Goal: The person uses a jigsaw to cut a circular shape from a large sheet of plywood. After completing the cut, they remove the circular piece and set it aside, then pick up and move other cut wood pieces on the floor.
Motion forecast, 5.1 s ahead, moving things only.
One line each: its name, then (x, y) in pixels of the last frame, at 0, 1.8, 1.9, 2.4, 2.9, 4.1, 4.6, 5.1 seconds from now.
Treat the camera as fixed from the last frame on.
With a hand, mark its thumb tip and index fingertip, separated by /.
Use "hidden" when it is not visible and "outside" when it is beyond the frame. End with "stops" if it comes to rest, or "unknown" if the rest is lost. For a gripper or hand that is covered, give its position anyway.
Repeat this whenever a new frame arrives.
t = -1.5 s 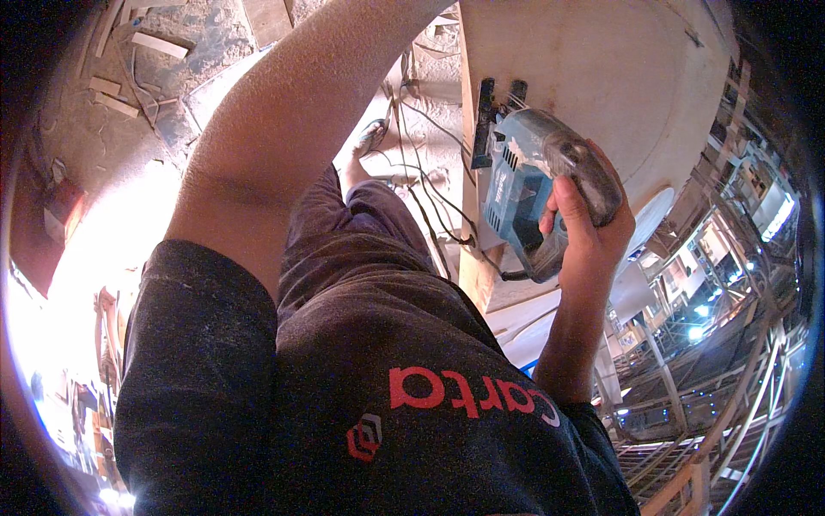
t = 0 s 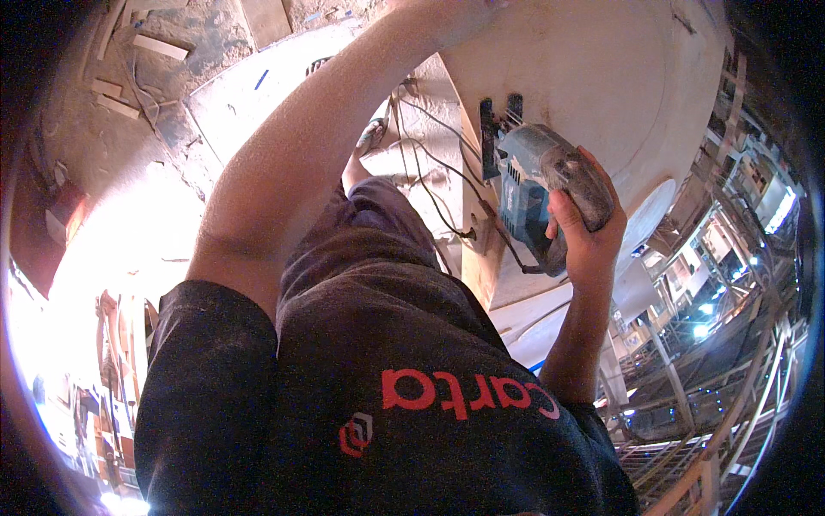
blue-grey corded jigsaw: (544, 187) (544, 185) (544, 185) (546, 173) (546, 167) (550, 156) (550, 164) (551, 165)
left hand: outside (500, 0)/outside outside outside outside outside (453, 25)/(426, 31) (459, 14)/(432, 26)
right hand: (554, 186)/(575, 152) (560, 181)/(579, 148) (562, 179)/(580, 147) (564, 167)/(581, 136) (565, 158)/(581, 130) (568, 144)/(581, 115) (561, 162)/(579, 123) (561, 170)/(580, 129)

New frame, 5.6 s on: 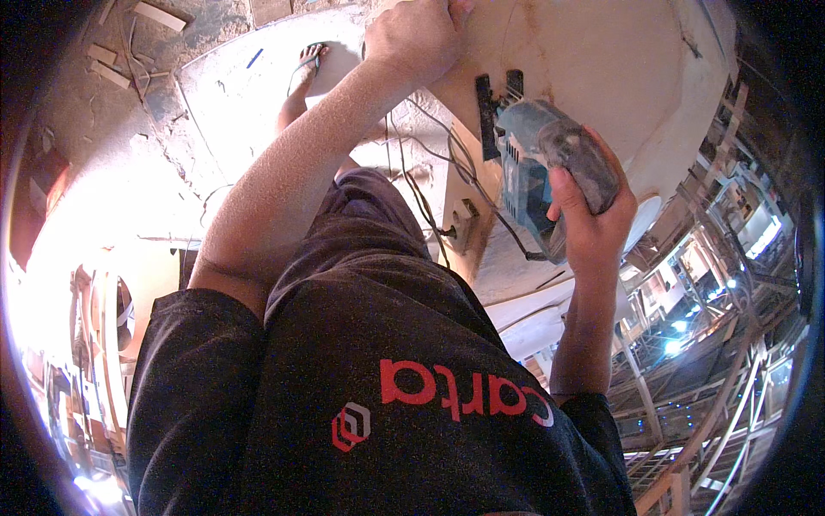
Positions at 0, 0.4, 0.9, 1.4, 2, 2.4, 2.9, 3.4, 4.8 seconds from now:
blue-grey corded jigsaw: (547, 164) (549, 160) (550, 153) (553, 146) (553, 140) (552, 136) (553, 128) (554, 122) (558, 133)
large plywood sheet with circle outline: (593, 67) (595, 64) (592, 59) (594, 54) (595, 52) (596, 46) (597, 40) stops
left hand: (462, 2)/(434, 16) (465, 2)/(435, 16) (464, 1)/(437, 14) (468, 1)/(438, 14) (467, 2)/(440, 14) (468, 3)/(443, 13) (467, 4)/(443, 17) (476, 9)/(447, 17) (469, 41)/(439, 47)
right hand: (558, 168)/(581, 131) (557, 163)/(580, 126) (562, 155)/(583, 119) (567, 144)/(587, 114) (573, 134)/(588, 107) (572, 128)/(589, 100) (581, 115)/(593, 91) (583, 111)/(599, 89) (574, 123)/(592, 95)

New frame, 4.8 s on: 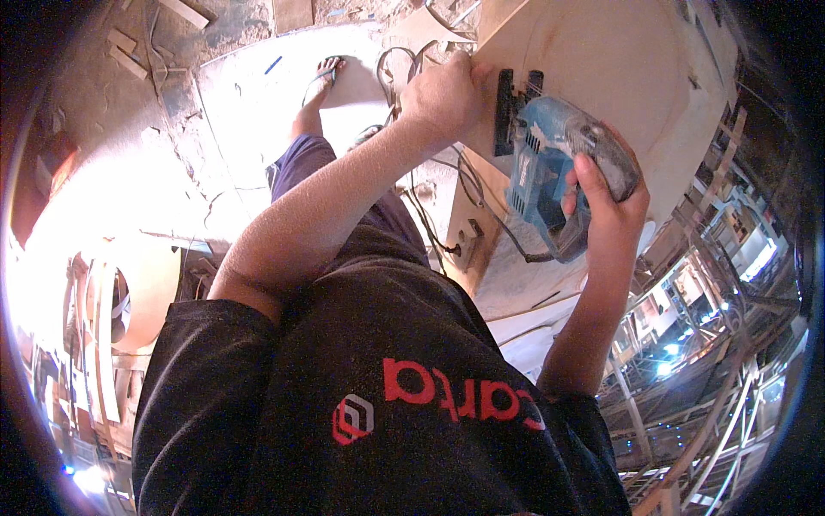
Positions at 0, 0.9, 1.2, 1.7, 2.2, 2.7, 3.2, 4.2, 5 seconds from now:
blue-grey corded jigsaw: (563, 164) (556, 184) (558, 186) (560, 194) (560, 194) (562, 189) (565, 182) (567, 172) (568, 162)
large plywood sheet with circle outline: (608, 77) (604, 87) (605, 87) (610, 102) (605, 109) (605, 103) (605, 96) (606, 91) (606, 86)
left hand: (488, 72)/(458, 75) (463, 123)/(456, 116) (468, 128)/(464, 117) (485, 131)/(473, 125) (487, 113)/(466, 119) (487, 111)/(470, 117) stops
right hand: (578, 156)/(595, 130) (571, 193)/(595, 157) (575, 196)/(598, 160) (573, 205)/(595, 169) (574, 199)/(593, 167) (576, 193)/(595, 162) (575, 187)/(597, 157) (579, 169)/(600, 142) (590, 161)/(603, 136)

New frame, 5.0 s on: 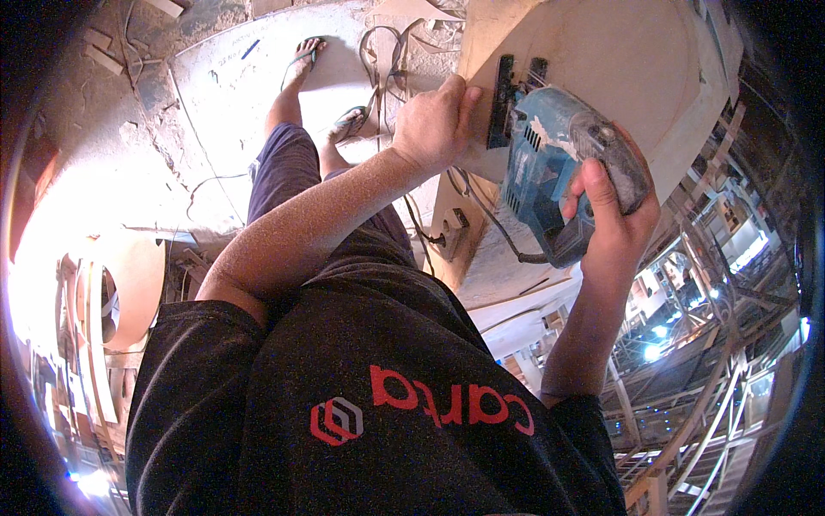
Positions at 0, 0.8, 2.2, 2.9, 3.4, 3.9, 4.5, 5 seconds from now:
blue-grey corded jigsaw: (565, 159) (566, 150) (569, 138) (563, 127) (542, 115) (528, 165) (529, 209) (532, 209)
large plywood sheet with circle outline: (608, 75) (614, 69) (616, 65) (624, 84) (591, 94) (577, 83) (600, 115) (601, 109)
left hand: (476, 92)/(458, 99) (478, 98)/(457, 106) (494, 123)/(450, 114) (462, 89)/(452, 96) (441, 68)/(436, 87) (433, 128)/(432, 132) (450, 186)/(444, 181) (457, 201)/(454, 191)
right hand: (589, 160)/(605, 131) (596, 148)/(609, 123) (601, 140)/(620, 119) (587, 110)/(598, 90) (566, 82)/(581, 79) (529, 162)/(563, 130) (537, 213)/(561, 177) (547, 217)/(568, 183)

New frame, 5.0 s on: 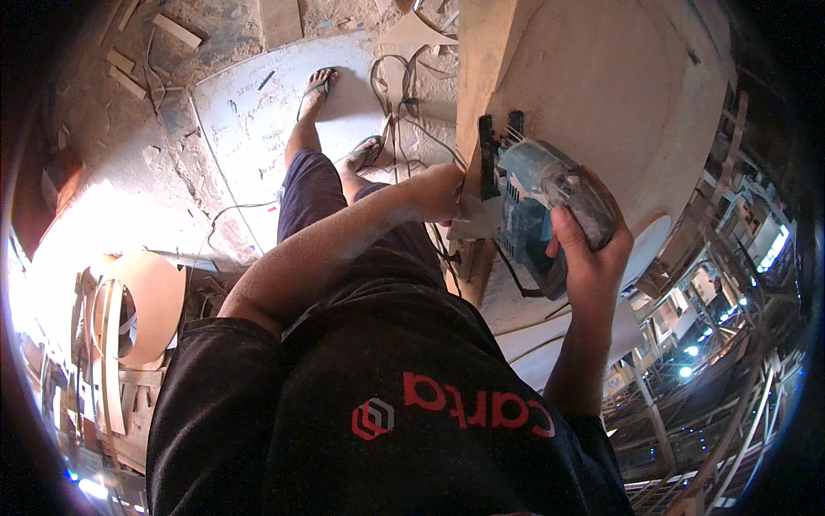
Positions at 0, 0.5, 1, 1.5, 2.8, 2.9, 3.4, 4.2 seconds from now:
blue-grey corded jigsaw: (541, 204) (542, 201) (544, 200) (546, 193) (545, 197) (544, 196) (546, 183) (544, 182)
large plywood sheet with circle outline: (603, 101) (603, 102) (606, 102) (606, 106) (608, 100) (608, 101) (607, 97) (617, 83)
left hand: (468, 213)/(465, 205) (463, 218)/(464, 204) (465, 215)/(463, 205) (462, 220)/(464, 204) (465, 219)/(456, 209) (464, 218)/(455, 208) (462, 211)/(450, 197) outside
right hand: (557, 209)/(577, 174) (561, 202)/(576, 169) (565, 195)/(579, 167) (561, 193)/(581, 162) (563, 193)/(581, 164) (563, 193)/(581, 165) (564, 180)/(581, 152) (560, 175)/(580, 146)

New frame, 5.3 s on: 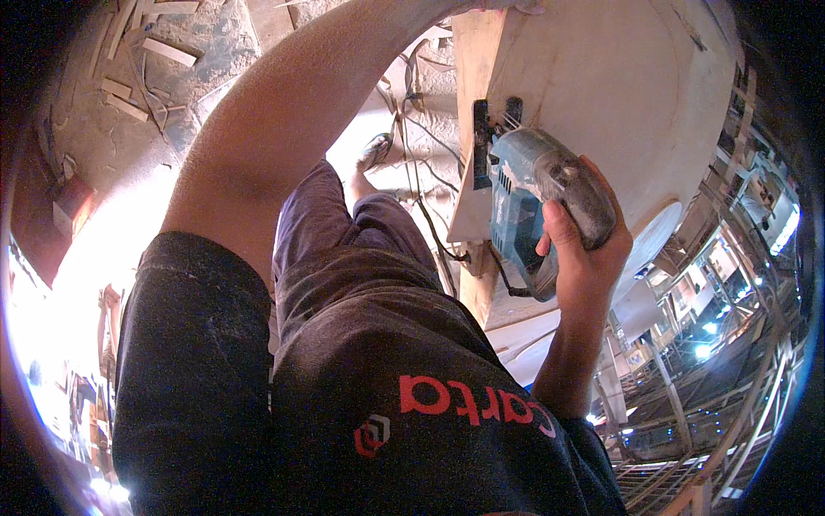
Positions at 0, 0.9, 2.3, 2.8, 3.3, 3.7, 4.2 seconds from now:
blue-grey corded jigsaw: (539, 197) (539, 192) (540, 182) (535, 181) (535, 182) (536, 181) (540, 175)
large plywood sheet with circle outline: (606, 90) (605, 89) (613, 83) (608, 78) (608, 68) (607, 67) (606, 60)
left hand: (548, 9)/outside (541, 12)/outside (460, 208)/(446, 188) (470, 219)/(468, 211) (455, 218)/(457, 214) (455, 225)/(458, 218) (455, 231)/(453, 224)
right hand: (547, 204)/(576, 164) (555, 192)/(581, 158) (556, 170)/(575, 142) (558, 171)/(573, 144) (555, 187)/(582, 151) stops

